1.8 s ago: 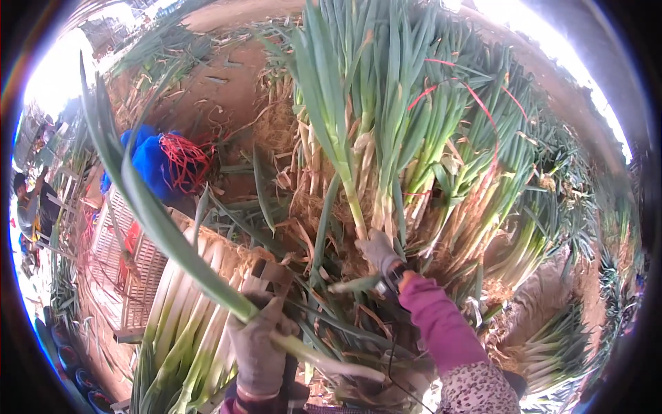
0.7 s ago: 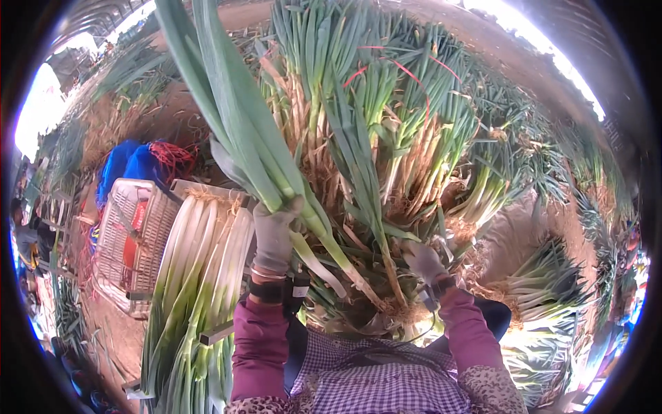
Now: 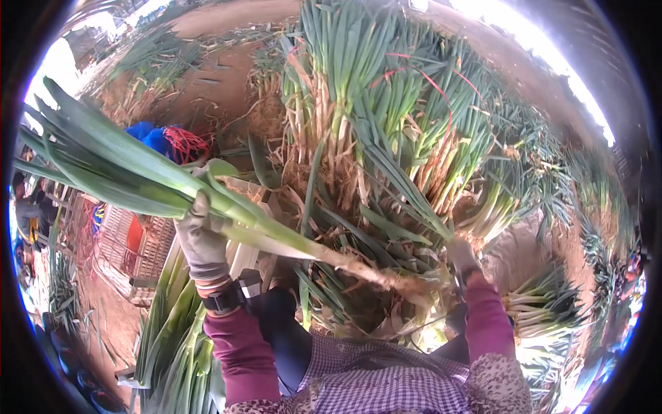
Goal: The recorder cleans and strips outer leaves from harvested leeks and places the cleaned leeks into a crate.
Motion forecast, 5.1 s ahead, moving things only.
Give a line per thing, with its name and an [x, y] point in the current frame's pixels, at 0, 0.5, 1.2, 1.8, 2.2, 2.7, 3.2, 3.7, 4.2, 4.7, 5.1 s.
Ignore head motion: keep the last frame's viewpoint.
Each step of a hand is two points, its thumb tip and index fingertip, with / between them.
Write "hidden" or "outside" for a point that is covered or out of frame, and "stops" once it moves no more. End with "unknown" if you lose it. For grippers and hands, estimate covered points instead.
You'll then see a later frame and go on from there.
leek with curved white stalk: [186, 207] [285, 199] [305, 192] [307, 195] [287, 197] [304, 202] [285, 195] [265, 192] [297, 203] [308, 212] [314, 200]
thick leek: [222, 202] [315, 202] [343, 192] [331, 191] [311, 191] [323, 198] [305, 191] [289, 197] [303, 192] [314, 204] [327, 202]
left hand: [199, 207]/[204, 185] [314, 204]/[312, 198] [336, 196]/[337, 185] [333, 198]/[331, 194] [318, 194]/[314, 191] [334, 204]/[331, 200] [320, 196]/[314, 192] [296, 187]/[286, 180] [313, 186]/[314, 186] [326, 198]/[325, 202] [331, 195]/[327, 198]
right hand: [434, 245]/[430, 240] [333, 235]/[334, 219] [352, 258]/[358, 232] [351, 235]/[355, 215] [380, 264]/[388, 234] [349, 252]/[346, 237] [358, 250]/[358, 245] [407, 313]/[407, 298] [394, 305]/[389, 291] [451, 343]/[447, 342] [410, 260]/[419, 240]

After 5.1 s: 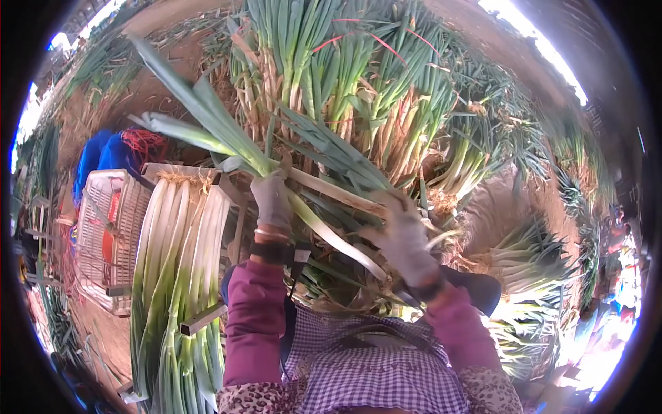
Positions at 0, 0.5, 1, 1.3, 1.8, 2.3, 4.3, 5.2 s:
leek with curved white stalk: [265, 171] [245, 176] [249, 171] [247, 172] [259, 172] [289, 180] [117, 300] [162, 283]
thick leek: [279, 171] [262, 167] [269, 160] [267, 161] [268, 157] [282, 157] [114, 286] [155, 272]
left hand: [282, 163]/[278, 167] [272, 164]/[269, 169] [282, 167]/[278, 163] [281, 167]/[276, 154] [265, 147]/[266, 148] [283, 152]/[285, 150] [113, 328]/[106, 319] [182, 303]/[166, 274]
right hand: [377, 223]/[384, 200] [344, 172]/[349, 172] [344, 200]/[346, 198] [360, 189]/[355, 193] [382, 259]/[371, 249] [438, 261]/[448, 243] [330, 197]/[328, 194] [311, 189]/[308, 185]

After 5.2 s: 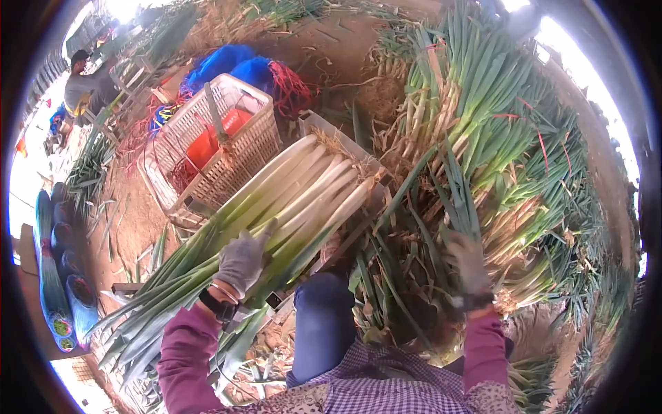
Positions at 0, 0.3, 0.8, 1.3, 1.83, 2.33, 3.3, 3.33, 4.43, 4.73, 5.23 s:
leek with broad dark leaves: [462, 210] [462, 210] [462, 210] [462, 210] [462, 210] [462, 210] [462, 210] [480, 254] [440, 211] [428, 210] [422, 204]
left hand: [265, 256]/[270, 221] [273, 284]/[275, 254] [200, 293]/[203, 290] [246, 338]/[233, 299] [147, 366]/[123, 337] [189, 374]/[187, 370] [436, 269]/[437, 267] [435, 271]/[436, 268] [456, 208]/[453, 200] [442, 194]/[438, 188] [434, 193]/[431, 181]
right hand: [451, 241]/[447, 233] [378, 197]/[384, 189] [518, 231]/[514, 224] [292, 236]/[284, 206] [289, 240]/[282, 211] [284, 243]/[277, 214] [471, 274]/[472, 275] [473, 282]/[475, 281] [447, 241]/[453, 230] [425, 232]/[438, 223] [444, 251]/[460, 231]

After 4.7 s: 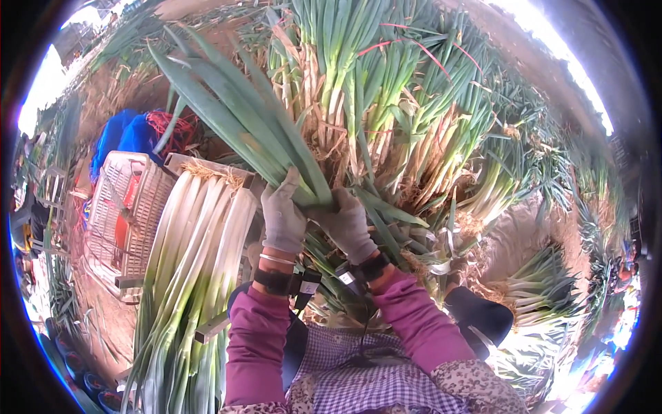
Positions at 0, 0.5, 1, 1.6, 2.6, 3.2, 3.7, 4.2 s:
leek with broad dark leaves: [308, 186] [294, 187] [281, 180] [294, 178] [279, 185] [280, 184] [280, 186] [259, 181]
left hand: [294, 171]/[293, 164] [280, 175]/[277, 164] [276, 166]/[275, 160] [310, 171]/[297, 158] [266, 169]/[281, 164] [271, 170]/[282, 169] [268, 176]/[283, 164] [238, 161]/[235, 160]
right hand: [311, 211]/[324, 194] [336, 221]/[342, 193] [362, 252]/[367, 238] [327, 218]/[335, 201] [331, 222]/[326, 198] [318, 223]/[317, 204] [315, 232]/[314, 212] [369, 257]/[365, 236]

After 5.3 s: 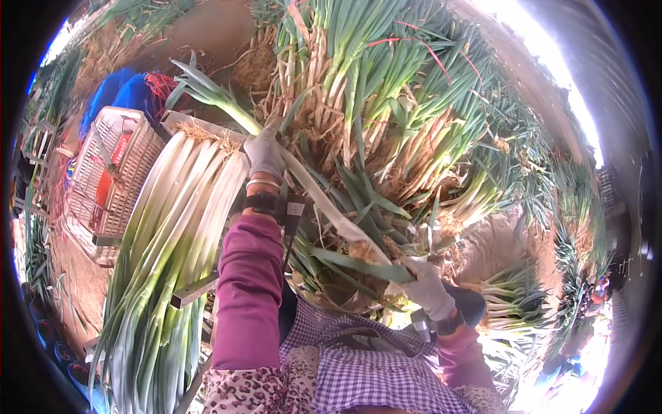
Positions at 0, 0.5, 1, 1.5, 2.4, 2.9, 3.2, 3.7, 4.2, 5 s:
leek with broad dark leaves: [267, 140] [289, 138] [290, 153] [298, 172] [245, 147] [259, 151] [301, 147] [353, 174] [346, 156] [271, 142]
slender leek: hidden hidden [349, 115] [349, 115] [355, 107] [362, 129] [386, 167] [398, 208] [388, 181] [308, 152]
left hand: [276, 119]/[275, 124] [294, 119]/[297, 120] [291, 133]/[296, 134] [309, 154]/[305, 154] [268, 136]/[261, 143] [286, 145]/[282, 145] [328, 144]/[325, 138] [373, 172]/[378, 179] [378, 163]/[375, 158] [304, 139]/[300, 137]
right hand: [397, 280]/[396, 269] [461, 309]/[459, 292] [397, 263]/[394, 249] [367, 285]/[365, 268] [339, 172]/[341, 166] [351, 217]/[349, 213] [378, 254]/[380, 250] [397, 328]/[400, 318] [401, 289]/[401, 269] [338, 203]/[340, 189]

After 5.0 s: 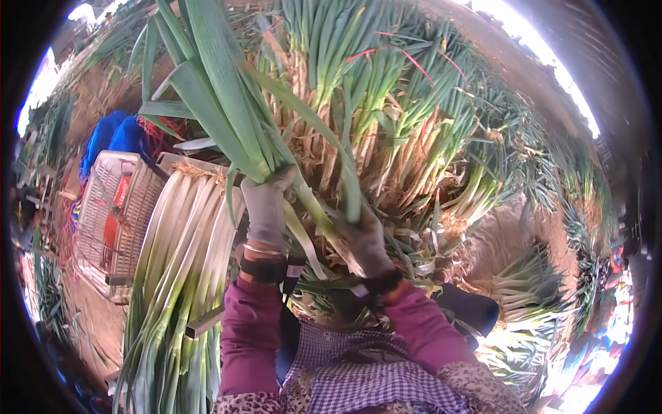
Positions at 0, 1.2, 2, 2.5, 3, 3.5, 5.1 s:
leek with broad dark leaves: [261, 174] [293, 176] [275, 177] [303, 177] [305, 173] [295, 172] [301, 191]
slender leek: [295, 181] [315, 172] [301, 174] [341, 191] [337, 180] [323, 184] [316, 189]
left hand: [292, 167]/[288, 165] [318, 172]/[321, 167] [306, 167]/[304, 160] [331, 183]/[335, 166] [340, 173]/[338, 163] [329, 167]/[324, 158] [318, 176]/[318, 180]
right hand: [333, 224]/[335, 209] [322, 199]/[322, 190] [324, 217]/[328, 187] [357, 203]/[336, 208] [346, 208]/[342, 192] [346, 230]/[349, 215] [447, 341]/[445, 340]

